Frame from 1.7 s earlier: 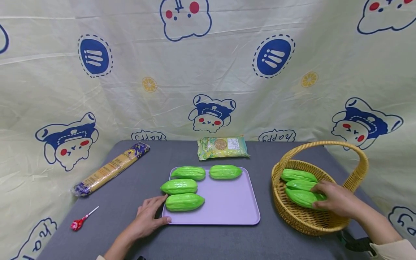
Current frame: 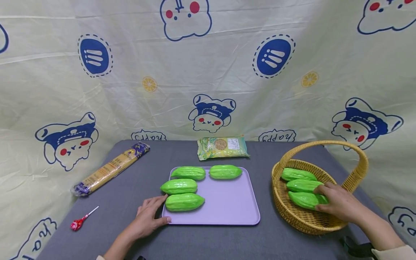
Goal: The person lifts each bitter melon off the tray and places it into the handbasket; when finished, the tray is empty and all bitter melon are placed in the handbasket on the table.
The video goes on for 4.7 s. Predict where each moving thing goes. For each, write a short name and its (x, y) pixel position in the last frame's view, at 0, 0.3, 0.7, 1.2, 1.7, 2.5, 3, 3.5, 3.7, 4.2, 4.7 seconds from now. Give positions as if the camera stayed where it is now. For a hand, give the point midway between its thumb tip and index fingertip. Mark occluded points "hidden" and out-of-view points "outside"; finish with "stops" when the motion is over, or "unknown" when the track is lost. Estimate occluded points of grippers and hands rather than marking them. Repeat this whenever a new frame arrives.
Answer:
right hand: (319, 200) (318, 200) (313, 195) (299, 194) (279, 196) (242, 207) (224, 207) (207, 205) (202, 203) (194, 197) (191, 195)

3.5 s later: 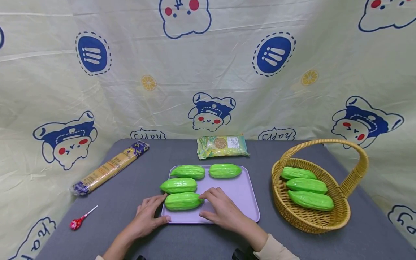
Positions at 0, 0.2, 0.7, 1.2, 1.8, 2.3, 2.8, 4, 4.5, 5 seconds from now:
green bitter melon: (183, 201) (183, 201) (183, 201) (183, 201) (184, 202) (188, 204) (198, 199) (241, 192) (258, 192) (278, 194)
right hand: (207, 204) (202, 202) (194, 196) (191, 195) (193, 199) (196, 201) (206, 197) (249, 190) (265, 192) (285, 194)

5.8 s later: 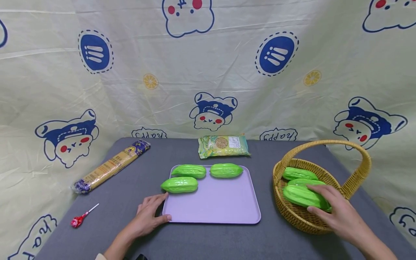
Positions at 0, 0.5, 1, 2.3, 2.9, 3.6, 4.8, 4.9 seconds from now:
green bitter melon: (307, 196) (311, 205) (311, 210) (311, 212) (312, 213) (314, 214) (315, 214) (317, 215)
right hand: (310, 194) (313, 202) (313, 208) (313, 209) (313, 211) (316, 212) (317, 210) (316, 208)

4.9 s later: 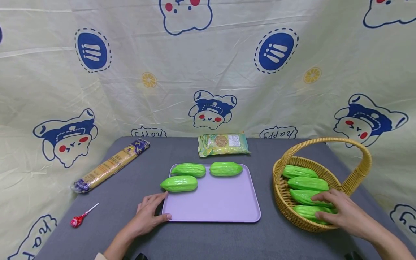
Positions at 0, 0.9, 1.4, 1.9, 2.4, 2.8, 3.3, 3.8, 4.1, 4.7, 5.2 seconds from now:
right hand: (316, 206) (286, 197) (263, 196) (244, 195) (227, 192) (215, 188) (203, 185) (195, 182) (193, 182) stops

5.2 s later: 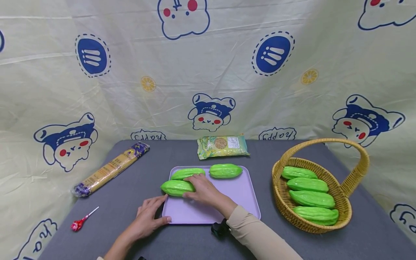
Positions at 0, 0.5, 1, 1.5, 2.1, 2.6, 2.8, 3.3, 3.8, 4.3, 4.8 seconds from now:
green bitter melon: (179, 188) (180, 188) (188, 188) (201, 189) (224, 189) (248, 189) (258, 189) (283, 191) (302, 193) (311, 193) (304, 191)
right hand: (191, 186) (193, 187) (201, 187) (214, 188) (237, 189) (261, 189) (271, 190) (295, 192) (315, 194) (325, 194) (314, 192)

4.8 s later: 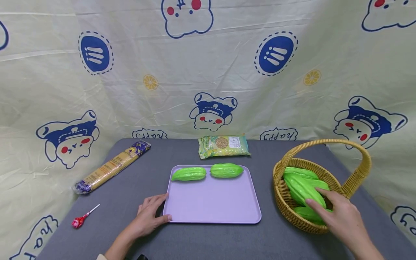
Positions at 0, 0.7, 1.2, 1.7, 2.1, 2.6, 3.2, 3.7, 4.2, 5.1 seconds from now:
green bitter melon: (306, 191) (296, 189) (292, 189) (290, 190) stops
right hand: (315, 192) (303, 188) (298, 188) (296, 190) (295, 190) stops

